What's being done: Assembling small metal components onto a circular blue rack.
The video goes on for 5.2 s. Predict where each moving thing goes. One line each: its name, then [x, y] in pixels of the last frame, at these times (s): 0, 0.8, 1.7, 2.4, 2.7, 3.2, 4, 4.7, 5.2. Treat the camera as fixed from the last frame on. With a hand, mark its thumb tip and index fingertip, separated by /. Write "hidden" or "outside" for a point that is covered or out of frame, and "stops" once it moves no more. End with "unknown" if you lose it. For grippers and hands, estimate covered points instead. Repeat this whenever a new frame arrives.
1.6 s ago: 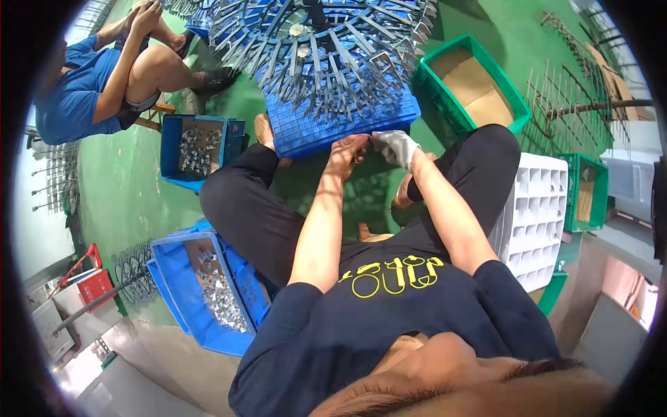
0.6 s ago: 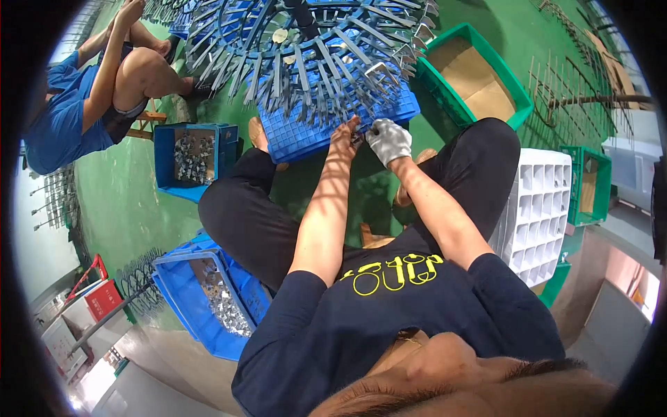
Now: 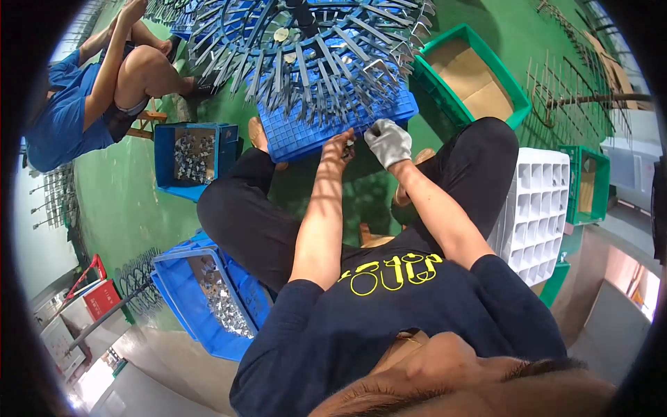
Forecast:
handful of small silver metal parts: [347, 147] [347, 133] [347, 133] [351, 156] [350, 157] [348, 132] [347, 130] [350, 131] [351, 160]
small silver metal clip: hidden hidden hidden hidden [362, 139] [374, 123] [369, 118] [368, 115] hidden
left hand: [354, 125]/[353, 127] [348, 111]/[350, 113] [350, 109]/[351, 112] [343, 125]/[356, 133] [351, 131]/[356, 137] [350, 106]/[350, 107] [349, 106]/[351, 104] [345, 105]/[349, 105] [330, 124]/[363, 135]
right hand: [370, 132]/[377, 134] [369, 125]/[372, 125] [367, 122]/[374, 125] [360, 147]/[362, 141] [367, 141]/[371, 139] [371, 123]/[375, 122] [370, 119]/[371, 117] [367, 115]/[372, 115] [369, 146]/[373, 144]

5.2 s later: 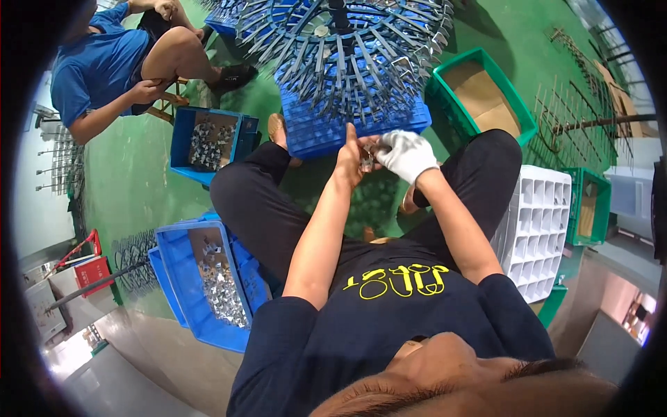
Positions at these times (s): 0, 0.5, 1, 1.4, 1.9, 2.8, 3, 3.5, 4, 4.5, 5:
handful of small silver metal parts: [366, 160] [372, 179] [356, 145] [360, 145] [362, 143] [361, 144] [359, 158] [373, 165] [371, 169] [374, 144] [378, 116]
small silver metal clip: hidden hidden hidden hidden hidden hidden hidden hidden [383, 144] [389, 135] [403, 113]
left hand: [351, 123]/[380, 138] [382, 152]/[386, 165] [358, 130]/[360, 135] [361, 126]/[363, 131] [364, 128]/[364, 129] [360, 129]/[363, 129] [359, 139]/[362, 137] [368, 141]/[372, 138] [375, 146]/[381, 148] [379, 131]/[378, 131] [374, 92]/[376, 96]
right hand: [385, 147]/[389, 146] [389, 163]/[394, 165] [375, 143]/[380, 147] [374, 139]/[380, 144] [373, 139]/[381, 142] [375, 138]/[381, 141] [377, 149]/[382, 151] [384, 162]/[388, 159] [389, 149]/[388, 145] [397, 141]/[399, 136] [403, 114]/[407, 116]

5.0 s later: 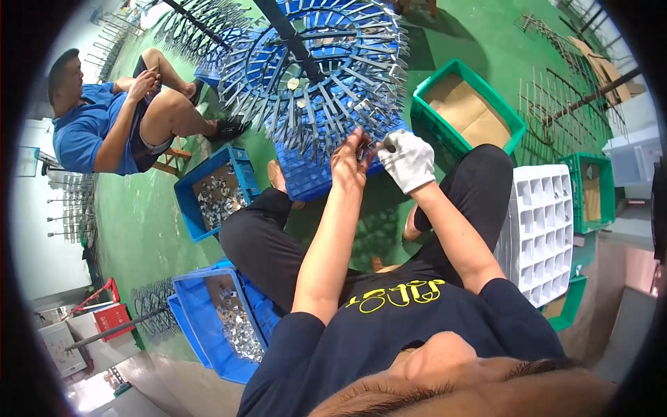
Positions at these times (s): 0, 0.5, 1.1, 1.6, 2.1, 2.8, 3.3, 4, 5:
handful of small silver metal parts: [363, 152] [363, 152] [365, 150] [364, 149] [364, 152] [352, 188] [353, 176] [355, 160] [355, 155]
small silver metal clip: [384, 146] [378, 141] [376, 139] [374, 135] [373, 136] hidden hidden hidden hidden
small silver metal clip: hidden hidden hidden hidden hidden hidden hidden [371, 154] [360, 144]
left hand: [354, 131]/[358, 133] [355, 131]/[357, 129] [356, 131]/[358, 128] [356, 130]/[359, 128] [353, 133]/[359, 134] [341, 175]/[346, 165] [356, 190]/[353, 173] [346, 139]/[352, 138] [347, 137]/[350, 133]
right hand: [384, 147]/[389, 148] [380, 142]/[385, 142] [379, 141]/[385, 141] [376, 139]/[385, 139] [378, 140]/[386, 140] [360, 191]/[367, 192] [359, 198]/[361, 209] [370, 157]/[379, 160] [363, 148]/[374, 149]

